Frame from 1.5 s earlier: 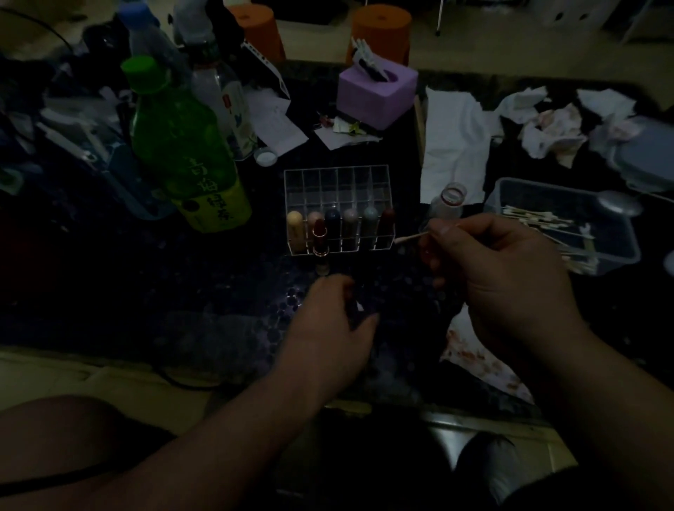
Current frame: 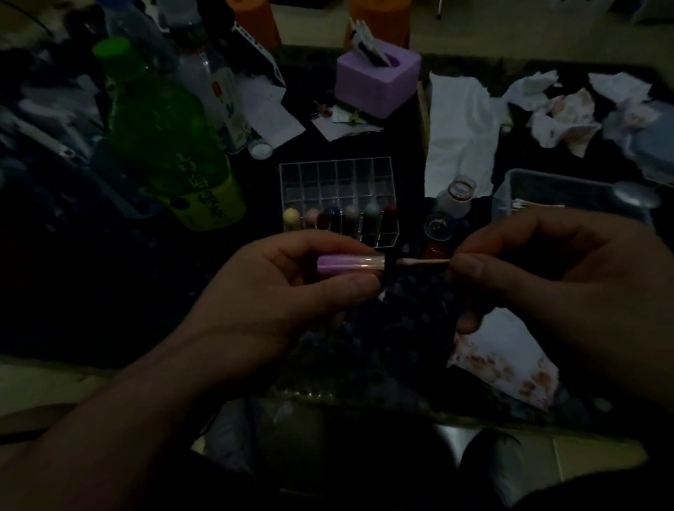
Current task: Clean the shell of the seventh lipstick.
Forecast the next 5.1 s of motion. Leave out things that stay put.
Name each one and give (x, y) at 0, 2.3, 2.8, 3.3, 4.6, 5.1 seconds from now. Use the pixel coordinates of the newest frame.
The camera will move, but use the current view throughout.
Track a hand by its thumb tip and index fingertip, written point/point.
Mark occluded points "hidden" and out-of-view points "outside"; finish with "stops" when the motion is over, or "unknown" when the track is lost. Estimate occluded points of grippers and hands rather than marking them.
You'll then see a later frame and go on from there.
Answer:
shiny metallic lipstick cap: hidden (342, 273) (346, 275) (353, 278) (366, 282) (369, 283)

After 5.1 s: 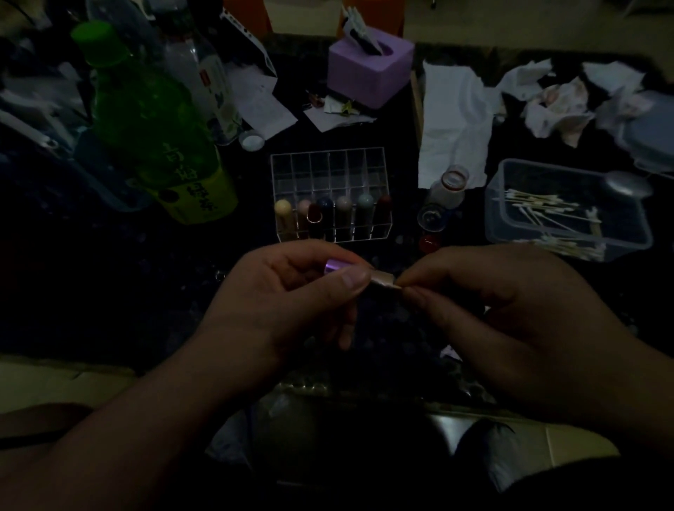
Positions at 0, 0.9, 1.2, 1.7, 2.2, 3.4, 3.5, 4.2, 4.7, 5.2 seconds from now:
cotton swab: (390, 284) (416, 283) (416, 289) (416, 304) (425, 305) (427, 317) (428, 326) (479, 253) (454, 250) (451, 250)
shiny metallic lipstick cap: (360, 274) (363, 267) (366, 273) (367, 271) (366, 265) (378, 285) (381, 289) (414, 281) (406, 311) (392, 306)
left hand: (361, 281)/(371, 279) (359, 273)/(379, 272) (362, 279)/(379, 276) (373, 283)/(382, 275) (375, 277)/(382, 271) (386, 299)/(398, 290) (383, 297)/(396, 291) (414, 307)/(416, 255) (423, 335)/(413, 308) (407, 327)/(400, 301)
right hand: (403, 292)/(388, 298) (420, 285)/(415, 304) (423, 296)/(415, 308) (421, 309)/(423, 328) (433, 306)/(425, 324) (423, 318)/(429, 336) (425, 323)/(439, 344) (477, 279)/(483, 291) (461, 260)/(461, 268) (461, 259)/(466, 255)

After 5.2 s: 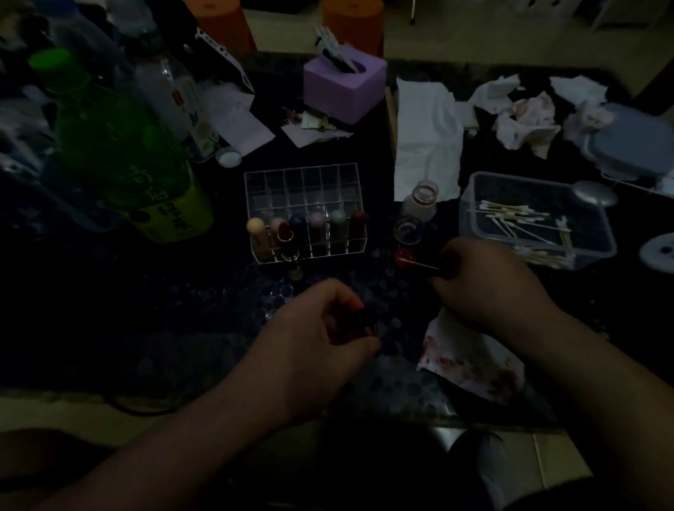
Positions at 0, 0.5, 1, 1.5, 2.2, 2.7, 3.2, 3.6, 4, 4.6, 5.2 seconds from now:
cotton swab: (421, 264) (420, 279) stops
shiny metallic lipstick cap: (363, 322) (385, 334) (415, 362) (368, 340) (354, 353) (357, 345) (337, 328) (349, 340) (329, 329) (353, 335) (341, 315)
red-stained white tissue: (471, 358) (466, 361) (478, 387) (421, 326) (391, 401) (412, 402) (385, 407) (399, 404) (387, 386) (390, 381) (408, 373)
left hand: (379, 343)/(370, 318) (397, 350)/(390, 334) (423, 397)/(425, 365) (374, 362)/(377, 340) (359, 352)/(339, 397) (381, 368)/(380, 327) (357, 309)/(349, 350) (361, 340)/(352, 348) (352, 314)/(349, 361) (356, 301)/(376, 362) (346, 269)/(366, 351)
right hand: (435, 271)/(440, 268) (469, 310)/(487, 315) (470, 323)/(436, 314) (398, 328)/(403, 320) (398, 388)/(370, 299) (384, 368)/(381, 290) (379, 368)/(388, 254) (381, 347)/(391, 242) (386, 355)/(374, 263) (398, 357)/(368, 279) (383, 335)/(377, 272)

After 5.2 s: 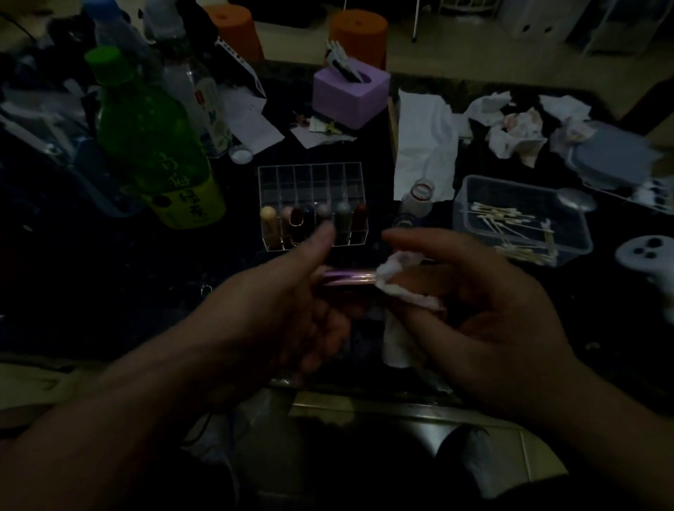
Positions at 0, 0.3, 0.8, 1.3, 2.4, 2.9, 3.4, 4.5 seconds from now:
shiny metallic lipstick cap: (349, 278) (345, 275) (358, 291) (366, 317) (361, 285) hidden hidden hidden
red-stained white tissue: (405, 300) (382, 327) (395, 306) (412, 343) (456, 307) (457, 315) (458, 324) (439, 331)
red lipstick in gold tube: (297, 228) (297, 228) (297, 228) (297, 228) (297, 228) (297, 228) (299, 236) (418, 250)
left hand: (355, 235)/(368, 314) (364, 272)/(355, 287) (375, 273)/(375, 321) (375, 331)/(367, 317) (374, 292)/(368, 275) (330, 286)/(310, 295) (314, 251)/(302, 253) (414, 327)/(415, 322)
right hand: (384, 297)/(381, 237) (387, 314)/(358, 265) (395, 309)/(375, 252) (386, 308)/(374, 287) (445, 257)/(430, 255) unknown

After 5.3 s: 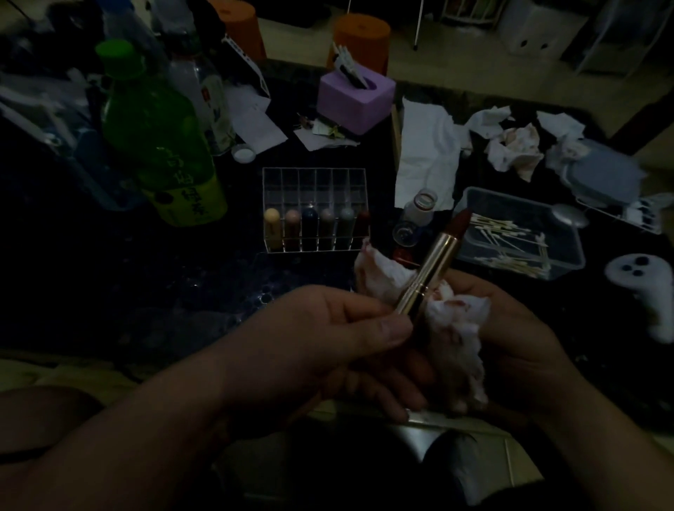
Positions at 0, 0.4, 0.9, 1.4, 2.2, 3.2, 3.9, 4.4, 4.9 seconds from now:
red-stained white tissue: (440, 316) (416, 301) (412, 301) (409, 298) (401, 295) (402, 293) (397, 294) (389, 290) (438, 310)
red lipstick in gold tube: (431, 267) (426, 261) (425, 265) (425, 267) (415, 275) (421, 276) (409, 289) (401, 293) (368, 224)
left hand: (413, 329)/(427, 356) (404, 322)/(410, 336) (407, 322)/(412, 338) (404, 325)/(411, 332) (404, 336)/(380, 321) (393, 326)/(400, 339) (396, 353)/(368, 333) (400, 349)/(375, 328) (354, 262)/(364, 283)
right hand: (425, 303)/(371, 285) (420, 295)/(379, 288) (416, 301)/(378, 295) (418, 292)/(382, 291) (405, 291)/(375, 285) (432, 284)/(394, 281) (432, 278)/(394, 277) (414, 285)/(388, 287) (466, 288)/(466, 292)

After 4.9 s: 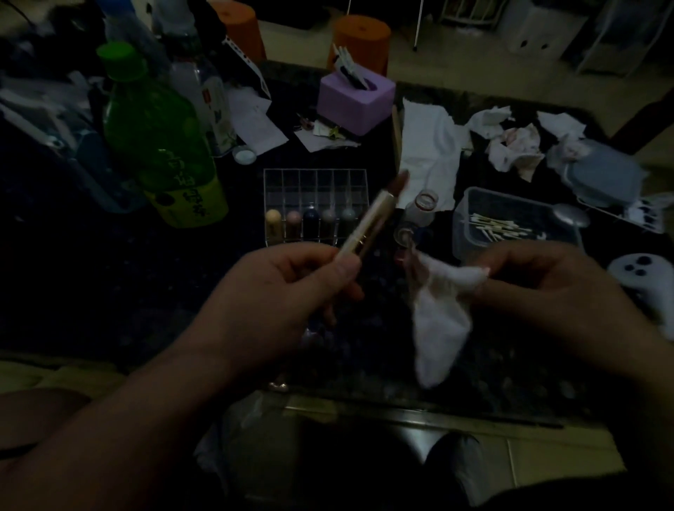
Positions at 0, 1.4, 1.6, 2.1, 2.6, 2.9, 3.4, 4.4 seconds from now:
red-stained white tissue: (440, 311) (453, 285) stops
red lipstick in gold tube: (370, 224) (357, 257) (355, 255) (370, 275) (369, 278) (368, 273) (299, 273) (321, 279)
left hand: (356, 263)/(366, 284) (363, 248)/(379, 264) (360, 245)/(378, 264) (381, 267)/(390, 269) (386, 272)/(390, 263) (381, 285)/(394, 276) (309, 265)/(316, 280) (338, 290)/(329, 281)
right hand: (469, 288)/(468, 292) (367, 310)/(359, 304) (364, 309)/(357, 308) (352, 329)/(391, 329) (358, 325)/(353, 327) (341, 324)/(376, 330) (380, 294)/(400, 279) (366, 292)/(354, 273)

